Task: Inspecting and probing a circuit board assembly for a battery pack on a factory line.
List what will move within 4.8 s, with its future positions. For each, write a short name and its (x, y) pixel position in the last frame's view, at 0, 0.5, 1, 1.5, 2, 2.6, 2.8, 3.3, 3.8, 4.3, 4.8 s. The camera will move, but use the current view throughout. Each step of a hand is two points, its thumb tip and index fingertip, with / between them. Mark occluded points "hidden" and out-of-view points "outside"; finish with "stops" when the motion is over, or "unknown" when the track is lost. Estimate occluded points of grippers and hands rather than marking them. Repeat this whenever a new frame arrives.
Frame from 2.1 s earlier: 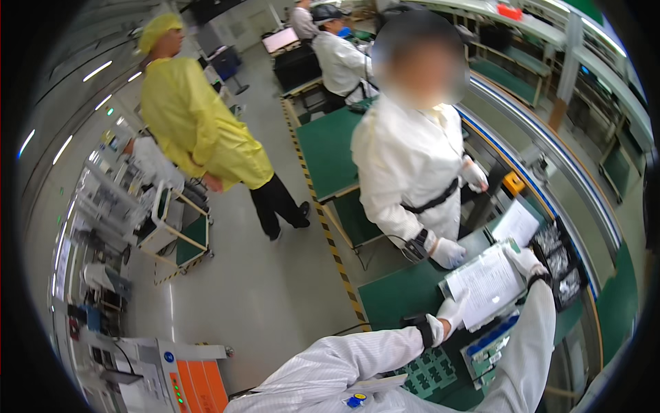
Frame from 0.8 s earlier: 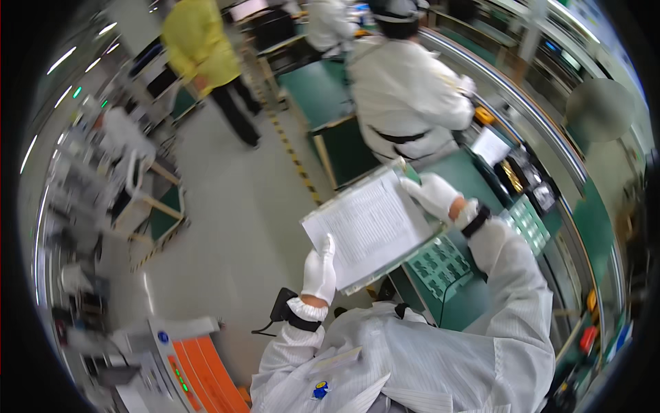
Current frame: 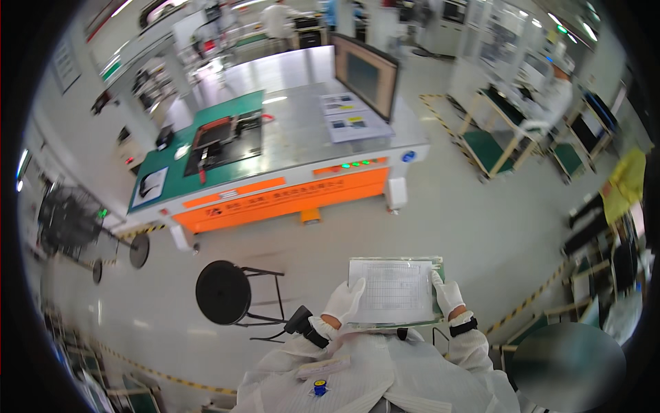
battery pack with green circuit board and blue cells: (398, 295) (305, 213) (257, 162) (209, 137) (213, 119) (219, 127) (219, 128) (212, 128) (208, 121) stops
paper form in clear plastic sleeve: (393, 291) (295, 202) (246, 148) (199, 123) (195, 110) (205, 118) (205, 119) (200, 117) (215, 122) (243, 161) (244, 159)
red-handled toggle clamp: (202, 174) (202, 174) (202, 174) (202, 174) (202, 174) (202, 174) (202, 174) (202, 174) (206, 183) (210, 190) (203, 167)
left hand: (362, 280)/(359, 286) (265, 206)/(270, 218) (228, 160)/(234, 170) (194, 129)/(202, 134) (197, 121)/(200, 130) (205, 130)/(206, 139) (205, 131)/(207, 140) (197, 131)/(197, 135) (207, 154)/(209, 158) (216, 192)/(209, 202) (208, 167)/(204, 173)
right hand: (432, 274)/(432, 286) (328, 188)/(330, 198) (283, 142)/(289, 156) (233, 123)/(239, 138) (238, 105)/(241, 110) (241, 113)/(245, 122) (241, 114)/(245, 123) (235, 120)/(243, 125) (240, 137)/(246, 139) (261, 162)/(270, 165) (276, 139)/(283, 143)

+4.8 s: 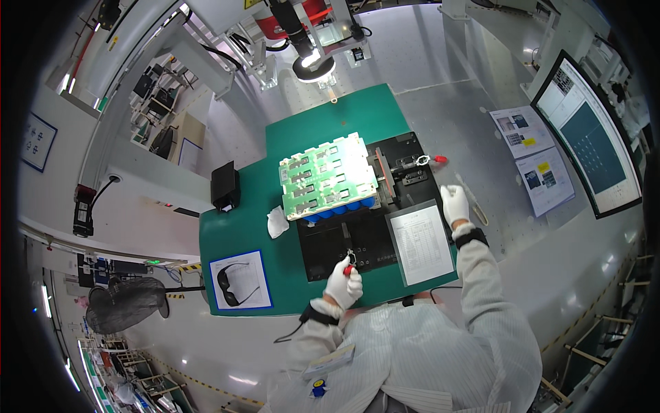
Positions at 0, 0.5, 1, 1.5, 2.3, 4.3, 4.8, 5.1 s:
red-handled toggle clamp: (437, 160) (426, 160) (416, 162) (416, 155) stops
left hand: (351, 260)/(351, 275) (366, 278)/(361, 288) (365, 259)/(357, 275) (272, 212)/(282, 219) (296, 181)/(299, 177) (349, 150)/(343, 151) (359, 151)/(352, 154) (358, 151)/(352, 153)
right hand: (441, 187)/(447, 188) (444, 133)/(433, 144) (426, 135)/(419, 154) (411, 151)/(420, 141) (373, 157)/(370, 152) (365, 144)/(367, 143) (361, 144)/(362, 144) (359, 148)/(363, 147)

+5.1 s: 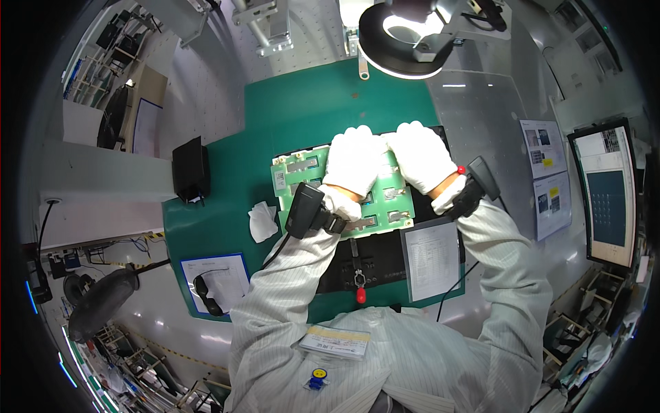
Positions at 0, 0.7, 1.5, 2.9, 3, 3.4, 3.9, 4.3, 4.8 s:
left hand: (382, 149)/(373, 149) (386, 147)/(372, 148) (391, 163)/(388, 151) (391, 164)/(386, 152) (386, 165)/(380, 157) (378, 174)/(371, 167) (386, 163)/(383, 149) (383, 170)/(379, 159) (389, 189)/(384, 187)
right hand: (388, 150)/(392, 147) (396, 148)/(387, 142) (398, 165)/(398, 160) (401, 172)/(402, 168) (403, 170)/(404, 166) (405, 170)/(405, 166) (401, 167)/(401, 163) (408, 186)/(407, 182) (402, 189)/(405, 187)

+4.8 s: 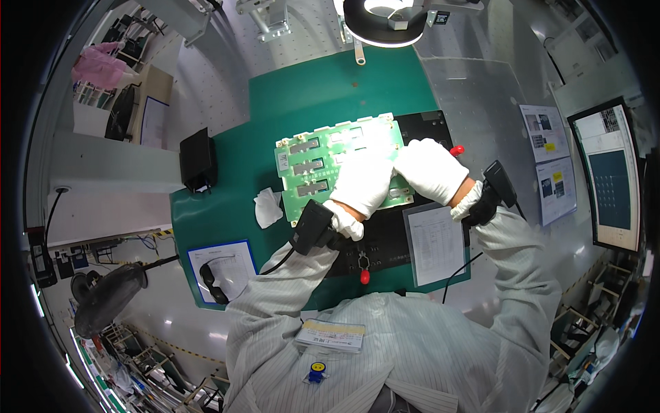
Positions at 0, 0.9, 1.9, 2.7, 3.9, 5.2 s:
left hand: (389, 170)/(384, 168) (386, 171)/(382, 164) (393, 191)/(391, 190) (375, 192)/(373, 189) (356, 210)/(347, 195) (321, 221)/(310, 207)
right hand: (401, 169)/(404, 166) (406, 172)/(402, 165) (411, 187)/(411, 184) (410, 185)/(416, 184) (382, 213)/(381, 202) (342, 222)/(335, 209)

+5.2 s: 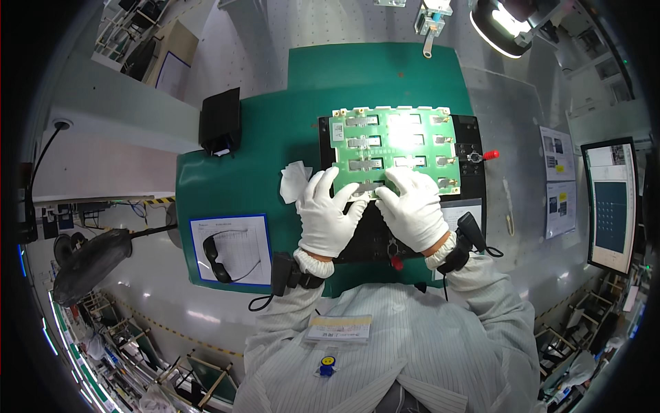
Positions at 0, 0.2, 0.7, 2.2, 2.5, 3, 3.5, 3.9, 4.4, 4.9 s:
left hand: (364, 201)/(353, 185) (357, 181)/(345, 164) (362, 138)/(357, 125) (314, 264)/(310, 258) (314, 260)/(309, 253) (318, 248)/(314, 243) (322, 262)/(317, 258) (320, 274)/(317, 268) stops
right hand: (386, 204)/(383, 189) (394, 172)/(394, 160) (382, 121)/(381, 121) (456, 264)/(470, 245) (457, 260)/(471, 244) (459, 249)/(470, 238) (483, 193)/(487, 182) (450, 141)/(450, 136) (447, 146)/(445, 143) (447, 147)/(445, 144)

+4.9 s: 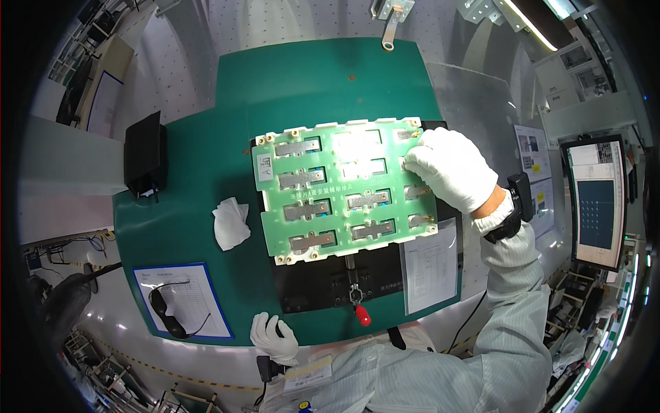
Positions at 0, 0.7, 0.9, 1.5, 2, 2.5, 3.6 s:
black safety glasses: (173, 312) (173, 312) (173, 312) (173, 312) (166, 298) outside hidden
left hand: (278, 322)/(274, 318) (278, 320)/(274, 315) (276, 318)/(272, 313) (246, 299)/(234, 294) (181, 297)/(177, 295) outside outside
right hand: (417, 169)/(414, 165) (437, 197)/(440, 192) (445, 248)/(450, 244) (412, 277)/(414, 274) (420, 298)/(421, 294) (402, 410)/(400, 389) outside

